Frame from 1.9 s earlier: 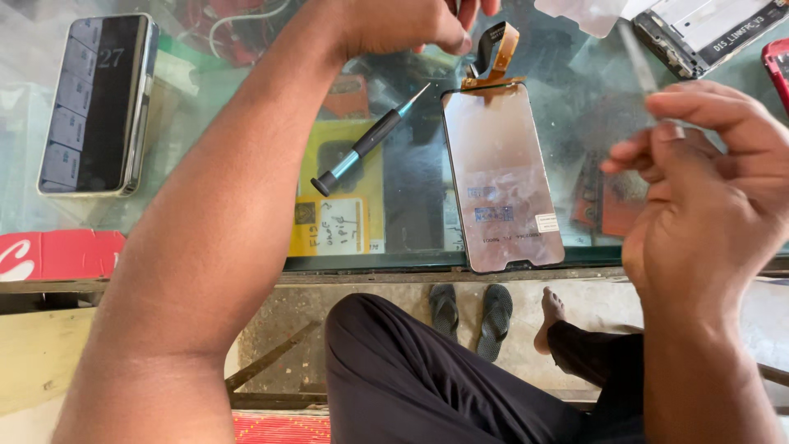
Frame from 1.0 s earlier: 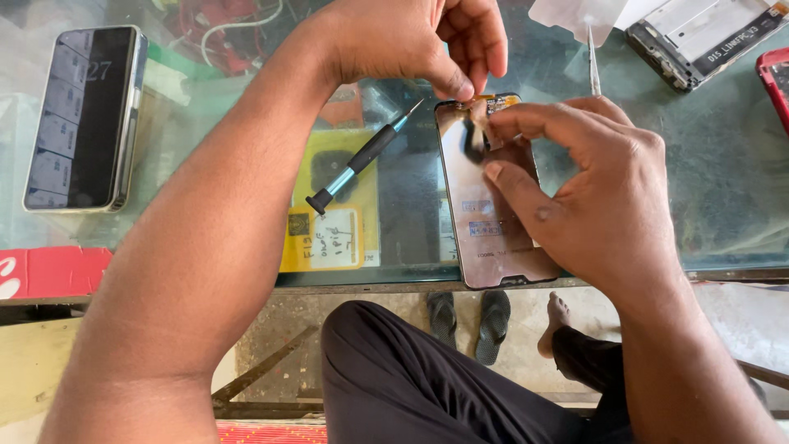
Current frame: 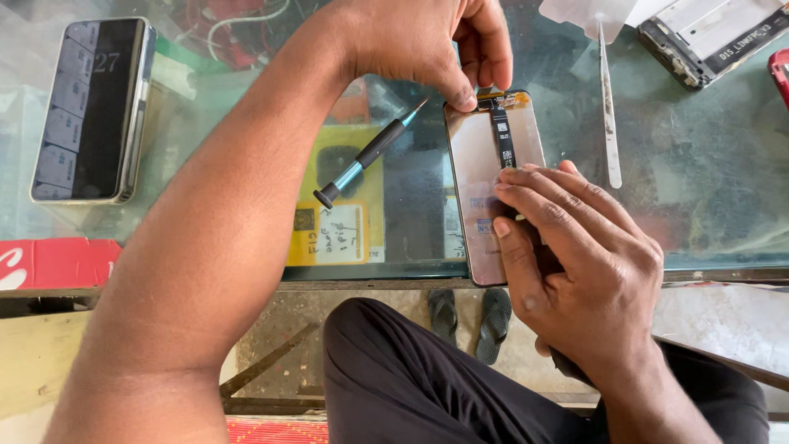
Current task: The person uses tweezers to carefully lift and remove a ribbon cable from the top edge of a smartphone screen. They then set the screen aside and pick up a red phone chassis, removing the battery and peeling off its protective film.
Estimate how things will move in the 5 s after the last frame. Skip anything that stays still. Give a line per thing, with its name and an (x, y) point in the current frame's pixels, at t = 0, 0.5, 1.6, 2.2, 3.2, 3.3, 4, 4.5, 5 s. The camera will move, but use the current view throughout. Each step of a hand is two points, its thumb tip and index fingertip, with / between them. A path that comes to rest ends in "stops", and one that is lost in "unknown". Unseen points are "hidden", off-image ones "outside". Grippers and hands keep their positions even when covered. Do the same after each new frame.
smartphone screen with ribbon cable: (496, 187) (496, 194) (492, 197) (494, 196) (489, 199) (488, 200) (514, 150) (522, 170) (522, 178)
left hand: (468, 111)/(500, 87) (462, 119)/(512, 99) (465, 126)/(481, 93) (464, 118)/(477, 111) (475, 122)/(491, 107) (470, 124)/(484, 107) (511, 44)/(530, 24) (525, 70)/(554, 41) (538, 84)/(533, 71)
right hand: (506, 212)/(508, 184) (508, 218)/(523, 205) (490, 253)/(501, 202) (471, 314)/(503, 207) (501, 258)/(484, 216) (495, 256)/(482, 224) (590, 176)/(624, 73) (561, 97)/(548, 89) (546, 98)/(543, 112)

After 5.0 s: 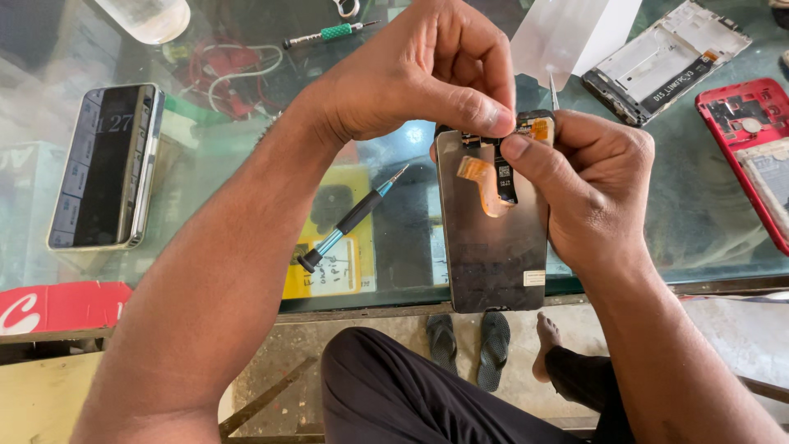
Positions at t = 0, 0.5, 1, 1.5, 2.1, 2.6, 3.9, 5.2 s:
smartphone screen with ribbon cable: (494, 213) (489, 223) (490, 226) (467, 201) (537, 224) (494, 200) (623, 106) (623, 106)
left hand: (501, 133)/(497, 121) (493, 134)/(485, 129) (469, 151)/(477, 135) (447, 115)/(458, 101) (467, 28)/(446, 48) (468, 134)/(479, 119) (384, 143)/(384, 111) (451, 118)/(458, 98)
right hand: (513, 141)/(512, 153) (501, 149)/(509, 171) (495, 149)/(493, 166) (473, 166)/(482, 99) (563, 222)/(590, 166) (527, 198)/(542, 148) (392, 253)/(405, 162) unknown

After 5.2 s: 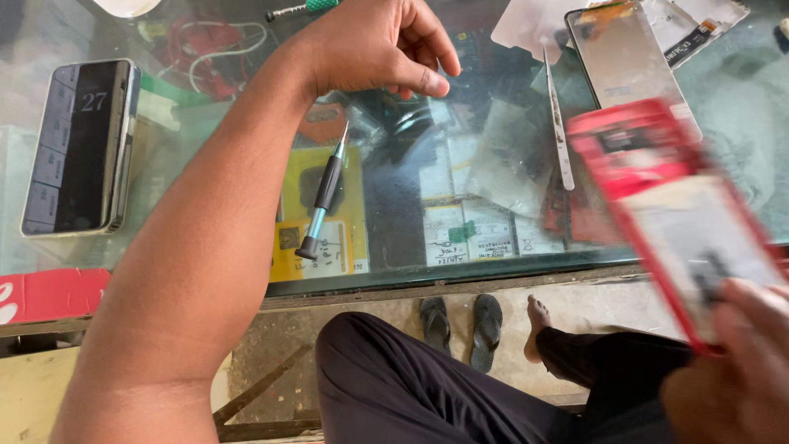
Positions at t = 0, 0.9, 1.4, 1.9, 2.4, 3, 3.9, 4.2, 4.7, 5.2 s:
black phone battery: hidden (461, 168) (476, 164) (533, 26) (492, 33) (478, 86) (485, 78) (482, 25) (480, 39) (484, 9)
left hand: (443, 93)/(450, 72) (451, 87)/(455, 57) (457, 80)/(462, 48) (458, 72)/(455, 54) (472, 43)/(474, 2) (461, 71)/(458, 37) (451, 37)/(448, 4) (432, 31)/outside (441, 16)/outside (443, 59)/(448, 24)

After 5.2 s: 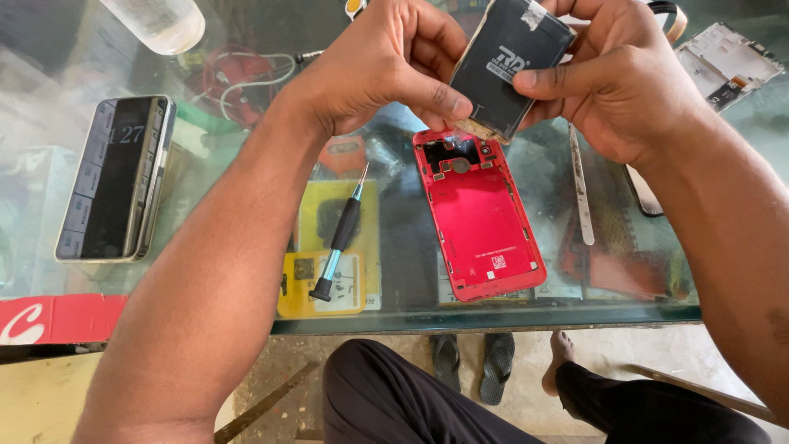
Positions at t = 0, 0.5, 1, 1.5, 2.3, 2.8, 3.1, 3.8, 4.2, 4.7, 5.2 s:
black phone battery: (508, 67) (527, 82) (517, 88) (517, 88) (512, 96) (521, 80) (521, 97) (531, 98) (526, 100) (523, 96) (516, 96)
left hand: (465, 113)/(471, 78) (473, 119)/(471, 81) (469, 116)/(479, 97) (456, 64)/(468, 37) (465, 87)/(449, 83) (484, 85)/(441, 91) (471, 99)/(441, 111) (451, 32)/(433, 89) (469, 78)/(458, 74) (469, 70)/(478, 56) (494, 50)/(492, 48)
right hand: (523, 74)/(523, 24) (509, 109)/(527, 84) (531, 95)/(502, 29) (510, 113)/(501, 62) (493, 98)/(498, 70) (500, 92)/(502, 65) (489, 118)/(496, 73) (511, 120)/(498, 66) (506, 120)/(498, 67) (500, 112)/(501, 63) (511, 40)/(503, 50)

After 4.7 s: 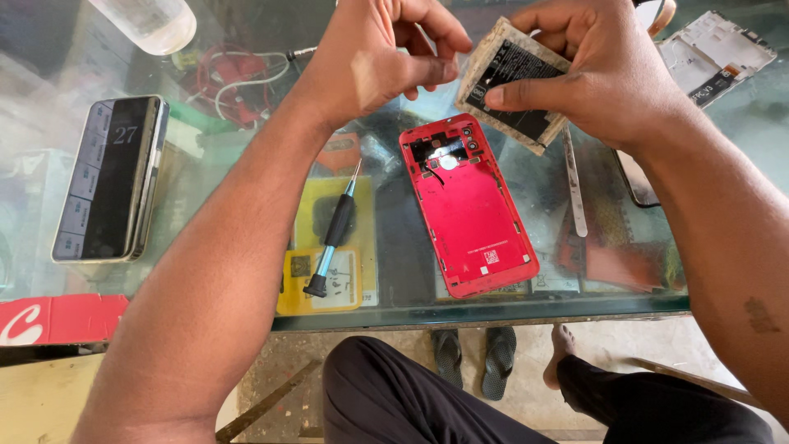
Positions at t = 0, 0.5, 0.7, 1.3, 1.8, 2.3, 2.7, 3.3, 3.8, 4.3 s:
black phone battery: (517, 86) (509, 86) (519, 92) (541, 51) (525, 61) (517, 60) (518, 50) (519, 50) (521, 75) (510, 126)
left hand: (460, 61)/(470, 46) (485, 40)/(483, 38) (471, 54)/(483, 48) (510, 102)/(495, 93) (453, 50)/(450, 47) (456, 96)/(464, 83) (469, 99)/(459, 78) (447, 72)/(453, 68) (465, 95)/(459, 94) unknown
right hand: (494, 103)/(494, 53) (502, 28)/(495, 40) (507, 24)/(500, 49) outside/(559, 9) outside/(539, 6) outside/(532, 19) outside/(543, 1) (524, 48)/(530, 10) (514, 64)/(517, 34) (523, 136)/(471, 97)

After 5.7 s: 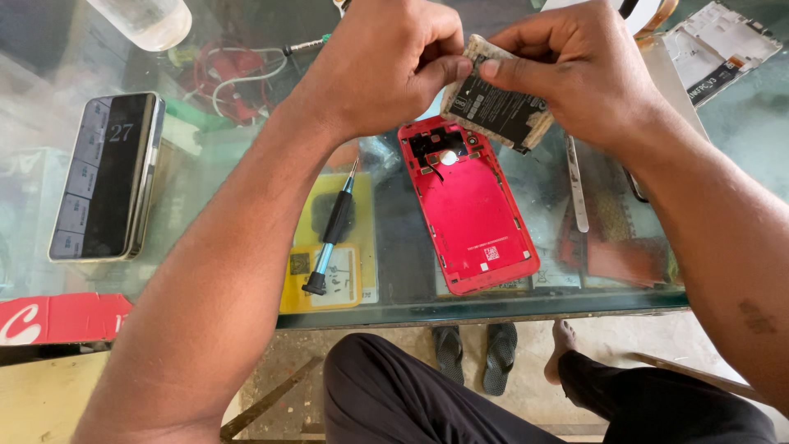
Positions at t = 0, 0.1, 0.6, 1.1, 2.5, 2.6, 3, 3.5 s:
black phone battery: (501, 96) (503, 92) (507, 101) (517, 69) (507, 48) (504, 51) (517, 105) (518, 112)
left hand: (468, 66)/(444, 63) (466, 64)/(440, 64) (473, 61)/(455, 59) (472, 47)/(447, 47) (454, 21)/(419, 30) (466, 19)/(419, 35) (449, 54)/(422, 64) (458, 69)/(439, 73)
right hand: (486, 72)/(480, 60) (485, 58)/(485, 50) (490, 42)/(492, 37) (503, 38)/(505, 31) outside/(526, 11) (538, 8)/(516, 25) (499, 55)/(489, 50) (483, 71)/(489, 58)

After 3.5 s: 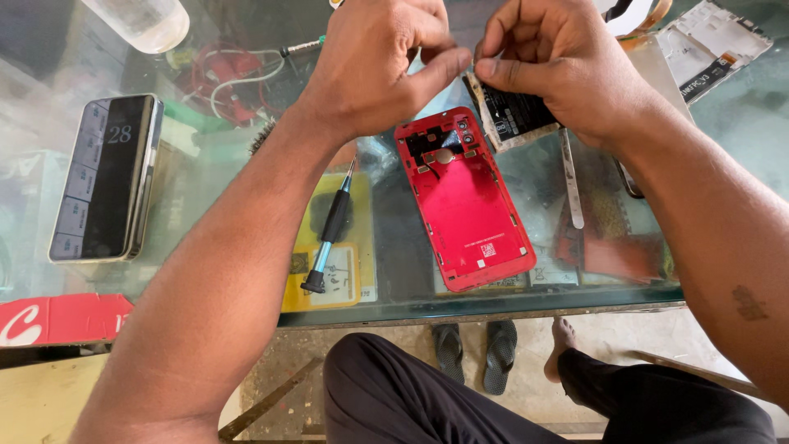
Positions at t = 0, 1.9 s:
black phone battery: (512, 109) (498, 45)
right hand: (476, 68)/(483, 55) (492, 40)/(481, 19)

